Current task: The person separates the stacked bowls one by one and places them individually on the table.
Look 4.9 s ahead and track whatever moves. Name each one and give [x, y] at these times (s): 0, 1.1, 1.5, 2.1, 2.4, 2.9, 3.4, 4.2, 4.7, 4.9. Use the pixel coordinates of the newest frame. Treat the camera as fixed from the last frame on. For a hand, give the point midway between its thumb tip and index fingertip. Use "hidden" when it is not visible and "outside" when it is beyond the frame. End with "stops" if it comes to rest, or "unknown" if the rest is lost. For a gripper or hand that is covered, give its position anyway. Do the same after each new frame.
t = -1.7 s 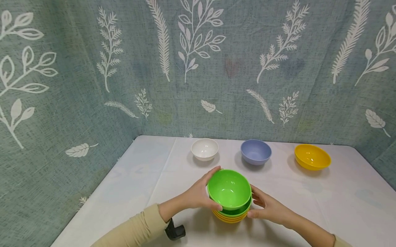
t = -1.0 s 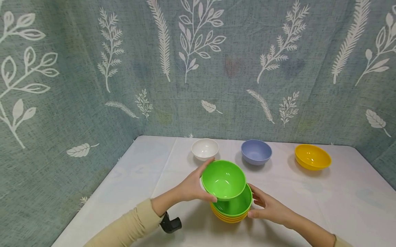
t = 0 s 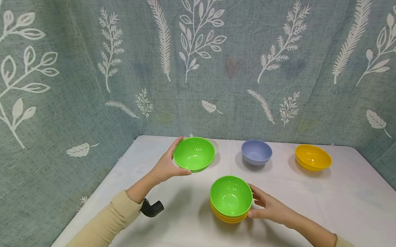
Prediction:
green plastic bowl: [194, 154] [173, 138] [168, 137] [164, 140] [163, 141] [163, 145] stops
left hand: [181, 152] [159, 136] [155, 135] [151, 138] [149, 139] [150, 143] [152, 145] stops

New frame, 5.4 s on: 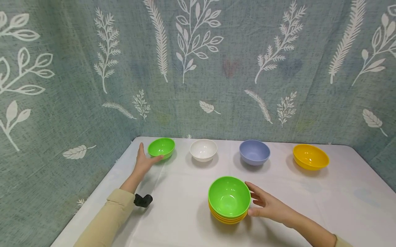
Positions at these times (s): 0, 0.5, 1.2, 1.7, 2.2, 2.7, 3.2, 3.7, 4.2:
green plastic bowl: [229, 197] [229, 197] [229, 197] [229, 197] [229, 197] [229, 197] [231, 193] [241, 186] [261, 182]
left hand: [145, 148] [155, 150] [184, 170] [205, 190] [213, 197] stops
right hand: [237, 194] [237, 193] [234, 194] [230, 193] [228, 196] [227, 196] [229, 193] [240, 186] [260, 182]

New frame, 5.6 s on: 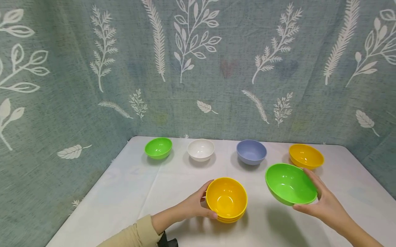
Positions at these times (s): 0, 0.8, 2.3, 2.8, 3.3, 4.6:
green plastic bowl: [291, 185] [306, 187] [322, 196] [324, 198] [324, 199] [328, 205]
right hand: [291, 184] [307, 187] [322, 192] [324, 194] [324, 196] [329, 207]

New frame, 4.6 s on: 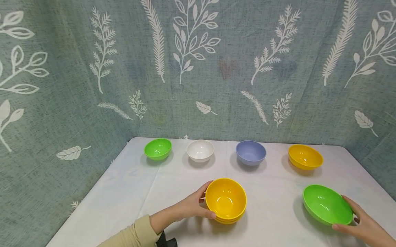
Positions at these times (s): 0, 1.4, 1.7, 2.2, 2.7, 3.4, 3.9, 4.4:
right hand: [329, 207] [294, 180] [276, 181] [257, 185] [246, 188] [227, 195] [221, 198] [220, 198]

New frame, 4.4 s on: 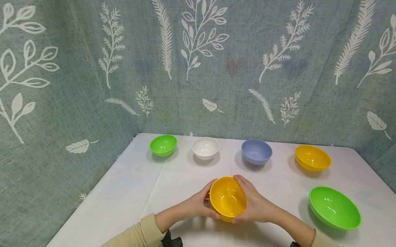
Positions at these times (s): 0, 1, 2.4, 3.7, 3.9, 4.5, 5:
yellow plastic bowl: [229, 197] [241, 186] [269, 184] [265, 193] [264, 194] [260, 193] [259, 192]
right hand: [225, 196] [237, 185] [264, 184] [261, 193] [260, 193] [255, 193] [255, 192]

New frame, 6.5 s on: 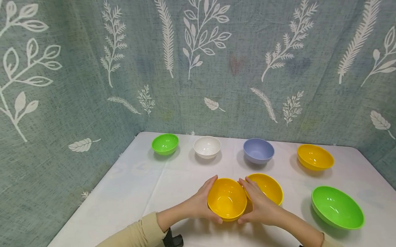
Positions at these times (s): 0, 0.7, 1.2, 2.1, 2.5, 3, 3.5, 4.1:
yellow plastic bowl: [227, 198] [227, 199] [223, 195] [203, 176] [195, 172] [194, 176] [197, 177] [200, 178]
yellow plastic bowl: hidden hidden [232, 215] [226, 202] [226, 201] [225, 201] [225, 201] [227, 207]
left hand: [213, 195] [213, 195] [209, 192] [190, 174] [183, 171] [182, 174] [184, 175] [187, 178]

